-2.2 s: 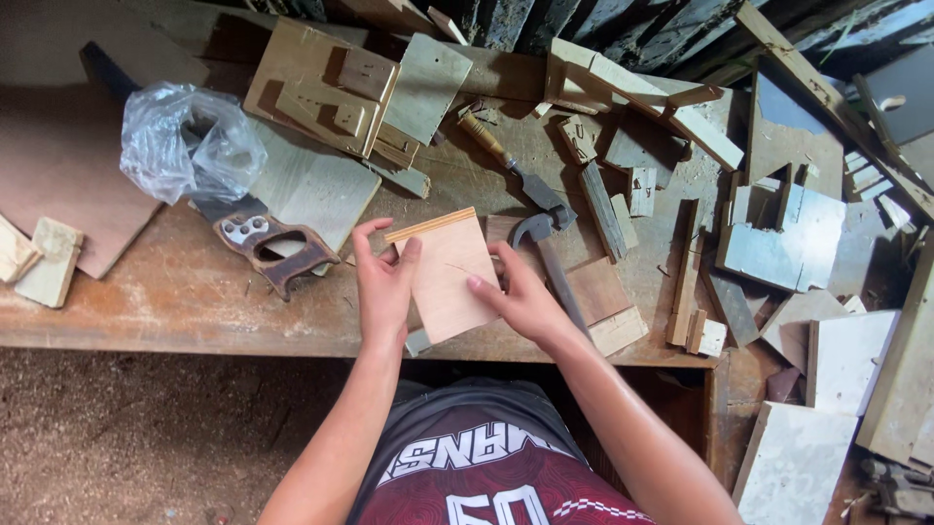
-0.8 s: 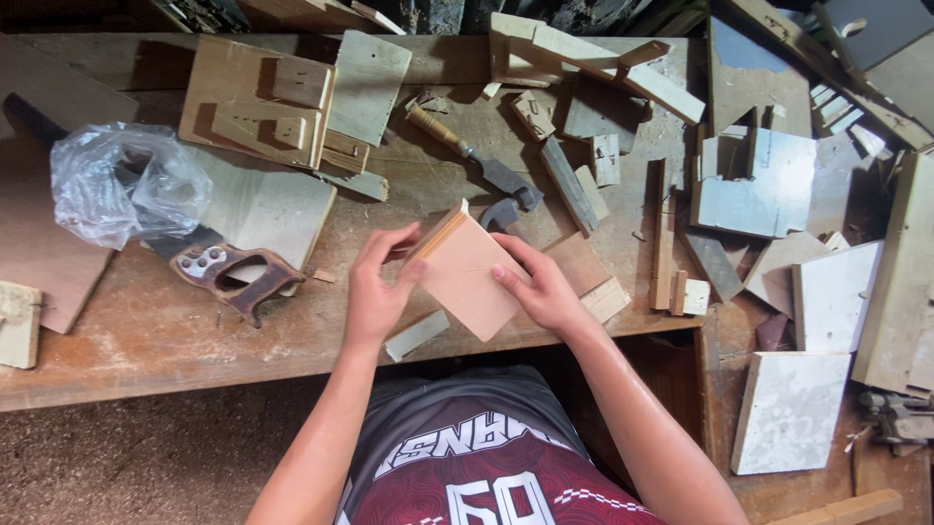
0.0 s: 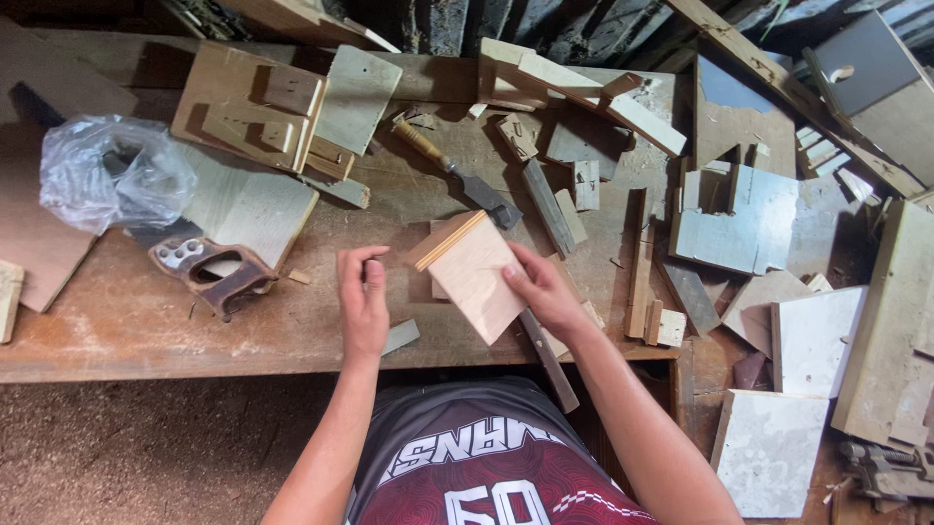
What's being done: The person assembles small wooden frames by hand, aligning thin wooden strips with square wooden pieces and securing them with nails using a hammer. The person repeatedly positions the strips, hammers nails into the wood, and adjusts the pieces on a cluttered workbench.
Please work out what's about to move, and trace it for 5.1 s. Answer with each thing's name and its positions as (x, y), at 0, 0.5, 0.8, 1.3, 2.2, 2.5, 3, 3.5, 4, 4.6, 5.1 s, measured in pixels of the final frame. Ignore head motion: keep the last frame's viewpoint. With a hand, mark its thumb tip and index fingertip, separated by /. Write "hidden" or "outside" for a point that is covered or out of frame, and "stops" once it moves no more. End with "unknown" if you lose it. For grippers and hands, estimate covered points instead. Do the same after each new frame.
L-shaped plywood assembly: (471, 274) (440, 295) (385, 305) (355, 311) (353, 301) (370, 296) (413, 302) (426, 288) (350, 279) (353, 283) (341, 287)
left hand: (376, 263)/(388, 254) (371, 304)/(379, 267) (353, 310)/(348, 275) (319, 318)/(340, 276) (327, 312)/(326, 281) (344, 313)/(345, 286) (384, 315)/(380, 288) (405, 306)/(395, 287) (323, 286)/(312, 267) (315, 287)/(317, 260) (326, 293)/(327, 270)
right hand: (502, 274)/(493, 250) (473, 280)/(460, 260) (433, 296)/(421, 306) (401, 306)/(391, 316) (385, 303)/(393, 288) (401, 303)/(406, 289) (440, 300)/(437, 282) (455, 282)/(452, 274) (418, 282)/(435, 228) (420, 280)/(429, 240) (408, 273)/(385, 257)

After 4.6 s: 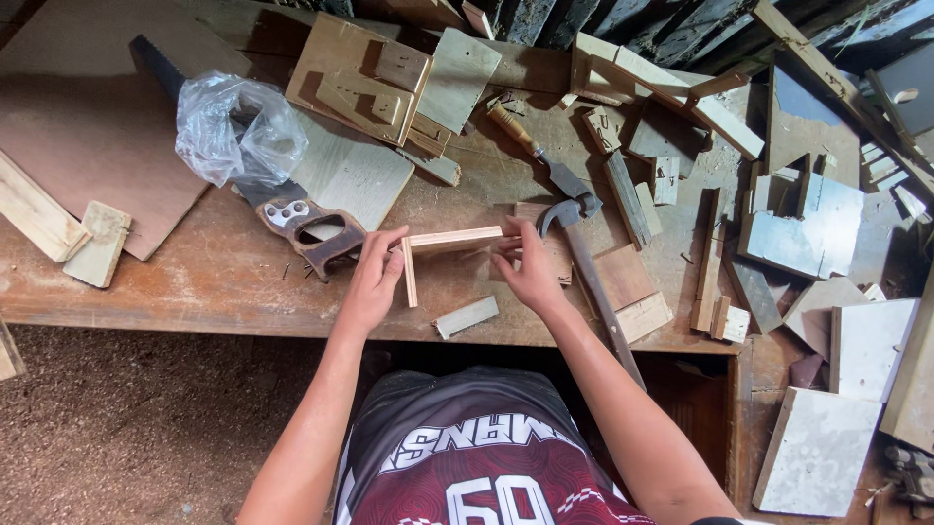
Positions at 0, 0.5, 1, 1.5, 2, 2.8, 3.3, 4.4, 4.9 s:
L-shaped plywood assembly: (442, 251) (437, 251) (442, 251) (458, 244) (470, 252) (455, 240) (435, 229) stops
left hand: (405, 252)/(406, 228) (414, 259)/(413, 238) (414, 262)/(413, 241) (423, 291)/(427, 262) (423, 290)/(433, 276) (426, 259)/(420, 238) (385, 254)/(382, 237) (333, 287)/(326, 285) (373, 295)/(363, 282)
right hand: (494, 257)/(505, 219) (493, 245)/(474, 228) (486, 255)/(481, 226) (507, 271)/(502, 250) (495, 281)/(520, 233) (475, 284)/(507, 250) (472, 260)/(491, 235) (342, 285)/(353, 276) (388, 300)/(386, 293)

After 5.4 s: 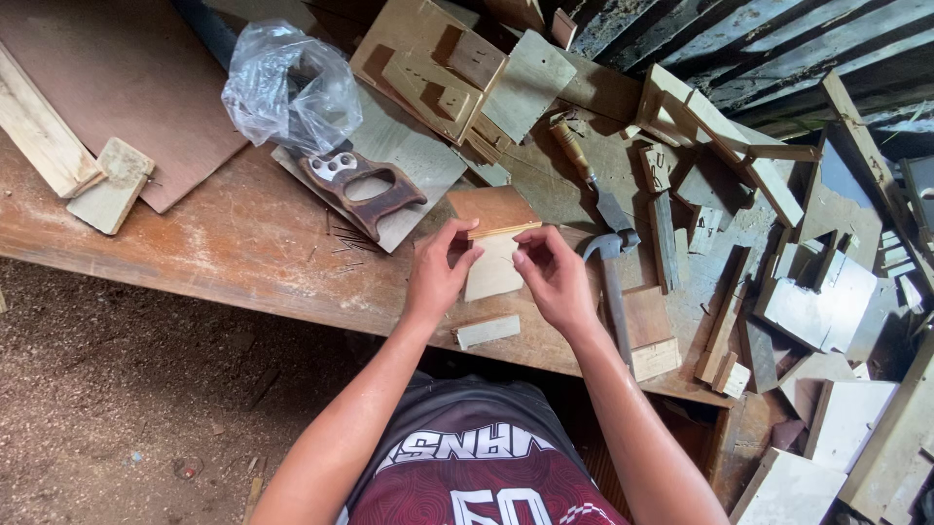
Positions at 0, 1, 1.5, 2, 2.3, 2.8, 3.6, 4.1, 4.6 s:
L-shaped plywood assembly: (492, 235) (512, 233) (511, 230) (519, 227) stops
left hand: (482, 251)/(475, 224) (479, 263)/(480, 240) (474, 262)/(477, 242) (485, 273)/(476, 242) (479, 259)/(476, 239) (475, 257)/(476, 234) (473, 256)/(472, 232) (480, 257)/(484, 239) (475, 265)/(487, 249)
right hand: (514, 256)/(518, 244) (496, 254)/(494, 248) (491, 254)/(489, 250) (493, 259)/(486, 252) (492, 259)/(487, 249) (491, 261)/(481, 244) (501, 269)/(483, 244) (501, 255)/(498, 244) (502, 254)/(497, 246)

